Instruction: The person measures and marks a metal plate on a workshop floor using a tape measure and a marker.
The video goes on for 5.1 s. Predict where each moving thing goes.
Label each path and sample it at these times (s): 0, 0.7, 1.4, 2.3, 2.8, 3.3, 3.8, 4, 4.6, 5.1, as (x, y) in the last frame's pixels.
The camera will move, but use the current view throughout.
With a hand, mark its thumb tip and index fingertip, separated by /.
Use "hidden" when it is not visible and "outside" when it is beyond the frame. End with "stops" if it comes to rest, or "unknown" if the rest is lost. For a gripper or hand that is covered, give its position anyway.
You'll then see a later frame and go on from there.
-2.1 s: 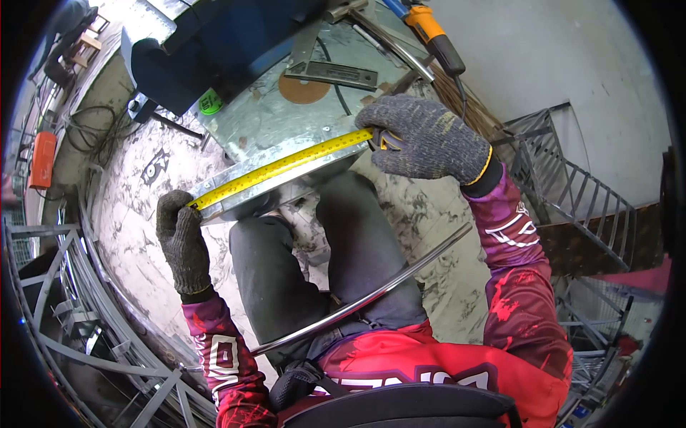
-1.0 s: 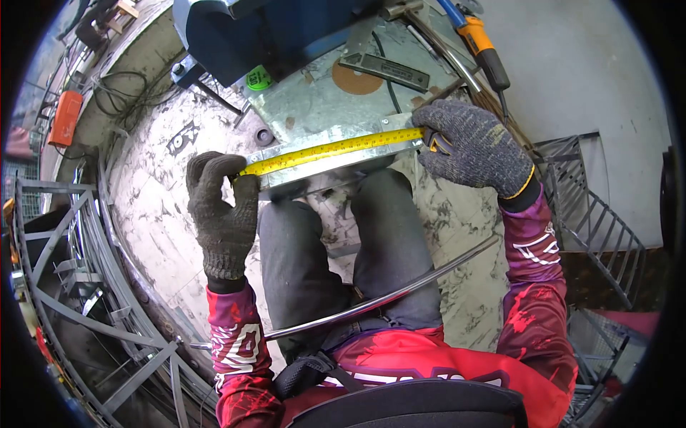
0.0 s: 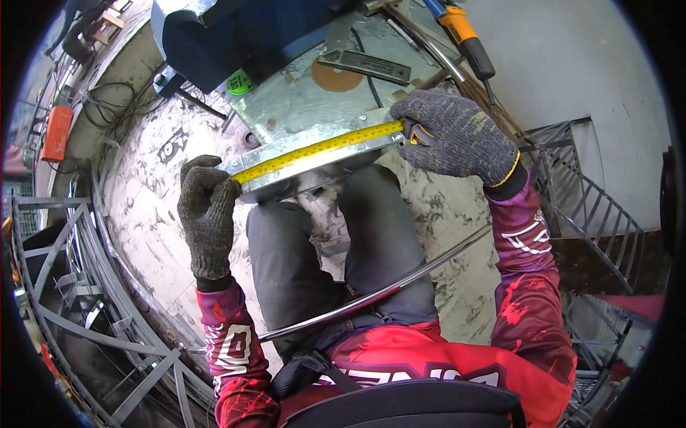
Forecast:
left hand: (233, 187)/(229, 184) (231, 182)/(226, 178) (231, 180)/(225, 174) (230, 181)/(223, 174) (233, 181)/(226, 173) (232, 180)/(225, 173) (353, 222)/(321, 163) (348, 220)/(315, 161) (358, 214)/(327, 153) (367, 213)/(343, 152)
right hand: (407, 148)/(400, 111) (406, 148)/(401, 111) (405, 146)/(401, 111) (408, 145)/(396, 104) (404, 140)/(397, 112) (412, 132)/(404, 109) stops

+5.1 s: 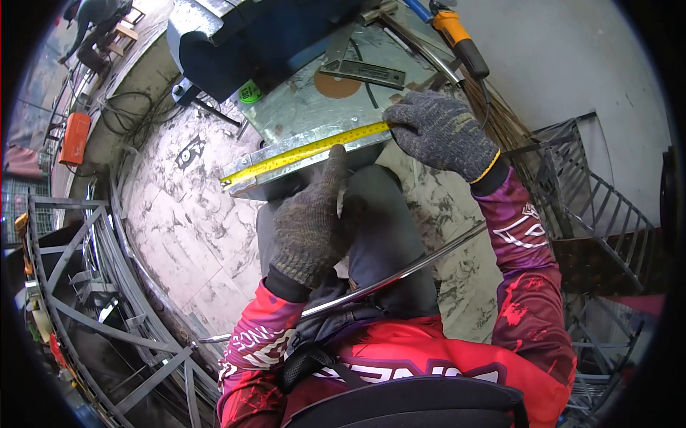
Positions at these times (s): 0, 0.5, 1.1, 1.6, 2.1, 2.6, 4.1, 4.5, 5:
left hand: (359, 203)/(335, 149) (362, 202)/(339, 148) (368, 198)/(348, 146) (372, 196)/(353, 145) (383, 197)/(358, 144) (386, 189)/(369, 145) (392, 187)/(381, 140) (211, 169)/(202, 153) (227, 176)/(229, 168)

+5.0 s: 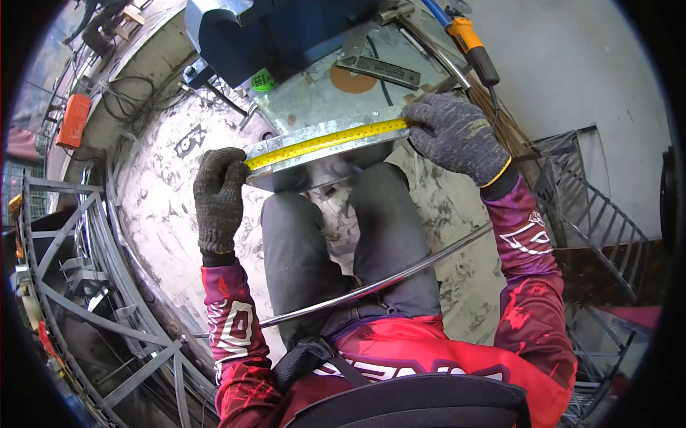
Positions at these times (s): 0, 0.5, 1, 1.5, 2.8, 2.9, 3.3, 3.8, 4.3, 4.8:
yellow tape measure: (336, 138) (339, 138) (349, 137) (361, 127) (346, 135) (347, 136) (349, 139) stops
right hand: (415, 130)/(410, 111) (414, 131)/(410, 109) (411, 151)/(410, 118) (436, 136)/(419, 121) (431, 137)/(414, 106) (428, 132)/(415, 103) (419, 122)/(411, 107) (410, 125)/(406, 107) (411, 131)/(408, 120) (408, 130)/(412, 115)

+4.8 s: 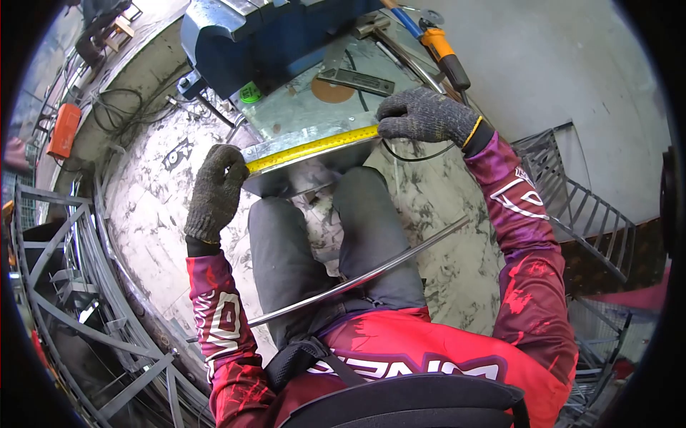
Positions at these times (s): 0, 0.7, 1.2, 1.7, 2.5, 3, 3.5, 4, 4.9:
yellow tape measure: (325, 142) (332, 140) (342, 137) (337, 139) (328, 141) stops
left hand: (239, 167)/(239, 167) (248, 167)/(244, 164) (273, 155)/(268, 155) (262, 158)/(261, 152) (235, 166)/(235, 163) (235, 166)/(236, 162) (235, 165)/(237, 160) (235, 168)/(235, 165) (238, 167)/(235, 171)
right hand: (381, 130)/(386, 118) (390, 124)/(391, 111) (388, 119)/(392, 113) (387, 122)/(388, 115) (387, 116)/(386, 118) (393, 114)/(383, 114) (400, 108)/(378, 119) (409, 71)/(397, 77) (396, 54)/(402, 46)

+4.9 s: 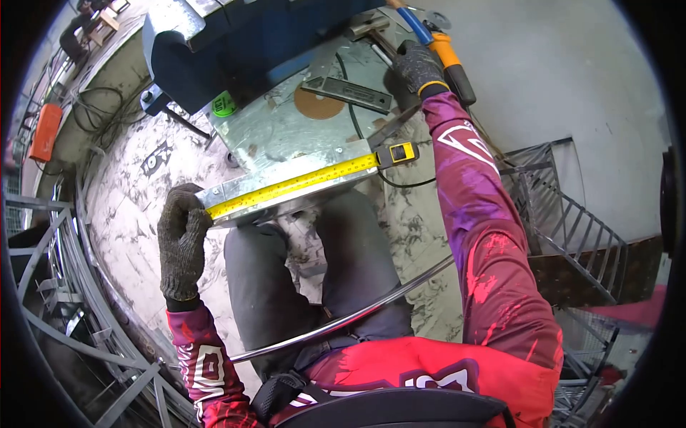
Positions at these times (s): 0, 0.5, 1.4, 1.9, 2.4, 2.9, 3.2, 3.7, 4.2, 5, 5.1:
yellow tape measure: (311, 179) (303, 180) (298, 182) (273, 196) (273, 196) (282, 189) (286, 187) (287, 186) (289, 185) (275, 192) (274, 192)
white marker pen: (383, 55) (382, 46) (370, 40) (276, 127) (255, 171) (327, 158) (322, 190) (339, 178) (341, 200) (311, 209) (310, 207)
small marker cap: hidden hidden hidden (250, 177) (230, 193) (214, 206) (210, 213) (205, 210) (215, 224) (196, 223) (194, 222)
left hand: (205, 207)/(202, 210) (202, 211)/(202, 209) (204, 213)/(200, 208) (216, 215)/(217, 209) (234, 217)/(221, 213) (221, 220)/(216, 215) (214, 225)/(209, 215) (218, 219)/(208, 215) (219, 231)/(213, 218) (208, 234)/(199, 222) (208, 232)/(200, 221)
right hand: (394, 61)/(402, 52) (386, 65)/(389, 57) (377, 52)/(376, 47) (261, 147)/(251, 142) (239, 206)/(231, 189) (297, 166)/(295, 148) (304, 188)/(290, 166) (296, 184)/(292, 159) (305, 191)/(305, 174) (299, 186)/(286, 168) (297, 184)/(284, 166)

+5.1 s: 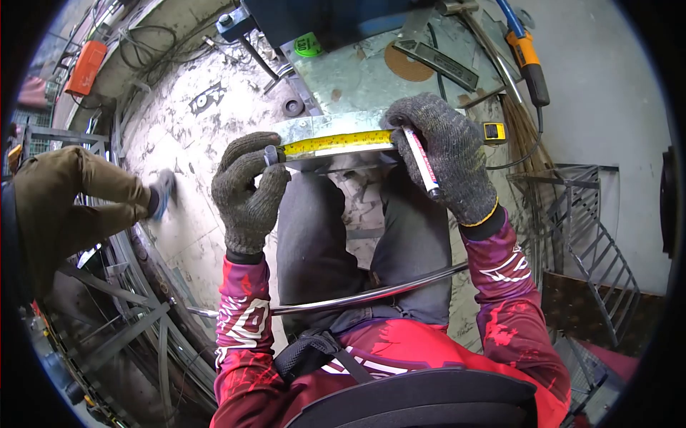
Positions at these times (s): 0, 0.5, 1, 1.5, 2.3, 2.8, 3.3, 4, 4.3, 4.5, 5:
yellow tape measure: (377, 137) (378, 138) (383, 139) (394, 139) stops
white marker pen: (420, 159) (412, 160) (416, 158) (427, 152) (460, 153) (463, 165) (465, 171) (448, 172) stops
small marker cap: (270, 155) (222, 130) (260, 148) hidden hidden hidden hidden hidden hidden hidden hidden
left hand: (283, 169)/(278, 154) (229, 136)/(229, 134) (280, 147)/(278, 136) (280, 150)/(277, 142) (278, 148)/(279, 142) (277, 145)/(276, 141) stops
right hand: (403, 134)/(395, 112) (401, 130)/(394, 116) (404, 131)/(397, 113) (413, 136)/(409, 111) (419, 149)/(426, 134) (418, 162)/(425, 149) (411, 164)/(421, 149) (403, 167)/(412, 155) stops

